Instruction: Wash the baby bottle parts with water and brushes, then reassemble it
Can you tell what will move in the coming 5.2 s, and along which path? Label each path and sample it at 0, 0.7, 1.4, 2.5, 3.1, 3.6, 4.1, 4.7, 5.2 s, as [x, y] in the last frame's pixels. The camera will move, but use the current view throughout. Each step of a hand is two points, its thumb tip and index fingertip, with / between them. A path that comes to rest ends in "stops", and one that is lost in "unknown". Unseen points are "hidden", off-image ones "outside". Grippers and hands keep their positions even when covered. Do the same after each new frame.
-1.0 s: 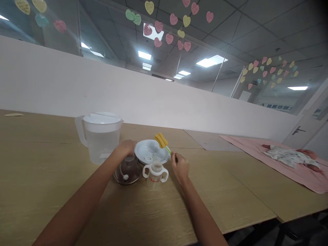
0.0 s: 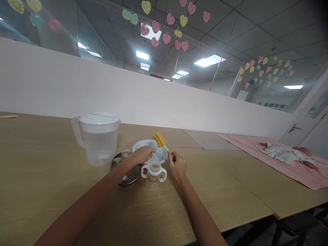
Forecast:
yellow sponge brush with green handle: [165, 146] [166, 146] [165, 147] [164, 148] [163, 146] [165, 146] [163, 148] [161, 152] [164, 148]
clear silicone nipple: [153, 152] [151, 146] [157, 143] [128, 161] [126, 166] stops
white screw ring: [145, 158] [145, 158] [145, 158] [145, 158] [145, 158] [145, 158] [145, 156] [153, 139] [130, 160]
left hand: [152, 155]/[155, 155] [146, 144]/[154, 134] [153, 140]/[159, 118] [133, 154]/[140, 147] [131, 162]/[139, 153] [147, 156]/[143, 160] [147, 157]/[144, 159] [154, 140]/[153, 141] [130, 160]/[130, 157]
right hand: [169, 153]/[169, 158] [168, 154]/[168, 161] [169, 153]/[168, 158] [168, 154]/[168, 158] [172, 159]/[167, 154] [175, 157]/[170, 153] [174, 159]/[169, 156] [173, 161]/[167, 157] [176, 158]/[170, 156]

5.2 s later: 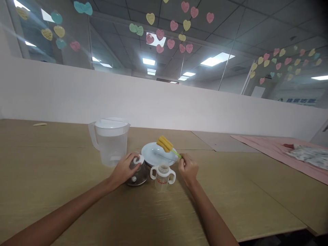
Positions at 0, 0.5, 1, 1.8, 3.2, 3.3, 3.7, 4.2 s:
white screw ring: [139, 160] [136, 165] [138, 166] stops
left hand: [140, 161]/[140, 158] [138, 167]/[139, 159] [140, 167]/[139, 159] [137, 170]/[139, 158] [137, 167]/[141, 160] [139, 167]/[143, 161] [160, 182]/[156, 163] [167, 190]/[165, 174]

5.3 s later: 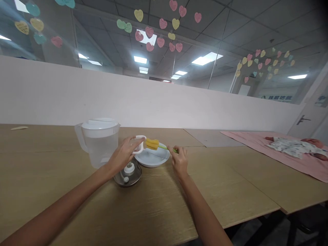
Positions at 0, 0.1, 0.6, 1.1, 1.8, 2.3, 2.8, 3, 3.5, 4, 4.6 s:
yellow sponge brush with green handle: [160, 146] [159, 148] [157, 149] [155, 149] [152, 150] [164, 144] [164, 144] [165, 143] [165, 143] [175, 153] [177, 157]
baby bottle with white handles: [134, 146] [138, 147] [139, 148] [141, 150] [137, 147] [130, 143] [133, 142] [135, 141] [152, 167] [154, 178] [152, 179]
left hand: [133, 150]/[144, 139] [134, 152]/[147, 143] [132, 151]/[147, 145] [136, 153]/[151, 147] [131, 150]/[146, 142] [130, 147]/[142, 144] unknown
right hand: [175, 153]/[167, 147] [172, 153]/[164, 148] [172, 153]/[164, 148] [169, 156]/[162, 152] [167, 156]/[160, 152] [178, 153]/[171, 148] [179, 153]/[172, 148] [179, 153]/[172, 149] [178, 152]/[174, 147] [179, 156]/[178, 159] [184, 162]/[182, 163]

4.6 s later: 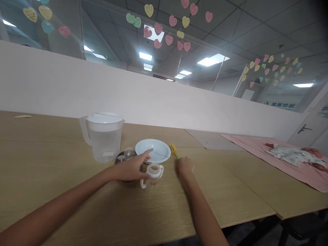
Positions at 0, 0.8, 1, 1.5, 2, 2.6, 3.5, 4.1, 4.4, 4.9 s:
yellow sponge brush with green handle: [176, 156] [173, 150] stops
weighted straw with clear disc: [121, 159] [123, 166] [123, 167] [142, 131] [147, 127] [146, 121] [144, 123] [143, 126] stops
thin wire straw brush: [158, 153] [157, 153] [158, 152] [153, 138] [157, 126] [161, 99] [156, 105] [152, 109] [152, 108] [154, 110]
right hand: [184, 161]/[182, 162] [166, 155]/[168, 163] [168, 153]/[169, 161] [158, 137]/[159, 141] [161, 125]/[158, 133] [174, 116]/[167, 126] [167, 113]/[162, 122] stops

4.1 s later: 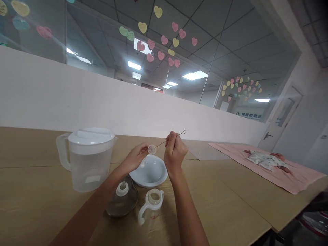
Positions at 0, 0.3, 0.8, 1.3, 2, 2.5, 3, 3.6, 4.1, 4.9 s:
weighted straw with clear disc: [150, 152] [149, 152] [148, 153] [149, 150] [150, 150] [149, 151] [149, 150] [166, 153] [148, 147] [150, 152]
thin wire straw brush: [170, 140] [169, 139] [170, 139] [172, 139] [159, 139] [158, 142] [151, 153] [190, 142] [182, 146] [155, 168]
left hand: [153, 150]/[152, 152] [153, 150]/[153, 151] [152, 151]/[153, 152] [152, 150]/[154, 149] [154, 149]/[155, 149] [155, 149]/[155, 148] [156, 148]/[157, 146] [166, 154]/[169, 155] [154, 146]/[154, 144] [154, 153]/[154, 151]
right hand: [173, 135]/[166, 142] [173, 134]/[166, 142] [174, 133]/[167, 142] [178, 132]/[170, 141] [156, 137]/[152, 145] [164, 133]/[160, 135] [156, 141]/[156, 145] [212, 132]/[208, 135] [184, 145]/[184, 147] [169, 154]/[166, 152]

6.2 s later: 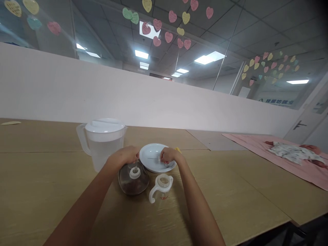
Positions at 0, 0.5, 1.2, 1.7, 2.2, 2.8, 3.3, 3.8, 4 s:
clear silicone nipple: [135, 171] [133, 167] [131, 161] [140, 151] [146, 138] [152, 139] [158, 140] [165, 136] hidden
white screw ring: [135, 174] [133, 169] [131, 164] [141, 154] [146, 140] [161, 143] [158, 142] [166, 137] [173, 149]
weighted straw with clear disc: [160, 159] [154, 157] [164, 156] [161, 164] [160, 173] [164, 179] stops
right hand: [163, 162]/[162, 164] [155, 158]/[153, 160] [166, 157]/[163, 158] [164, 168]/[161, 165] [167, 171]/[160, 165] [152, 148]/[151, 143] [149, 148]/[143, 134] [158, 138]/[158, 139] [170, 139]/[169, 147]

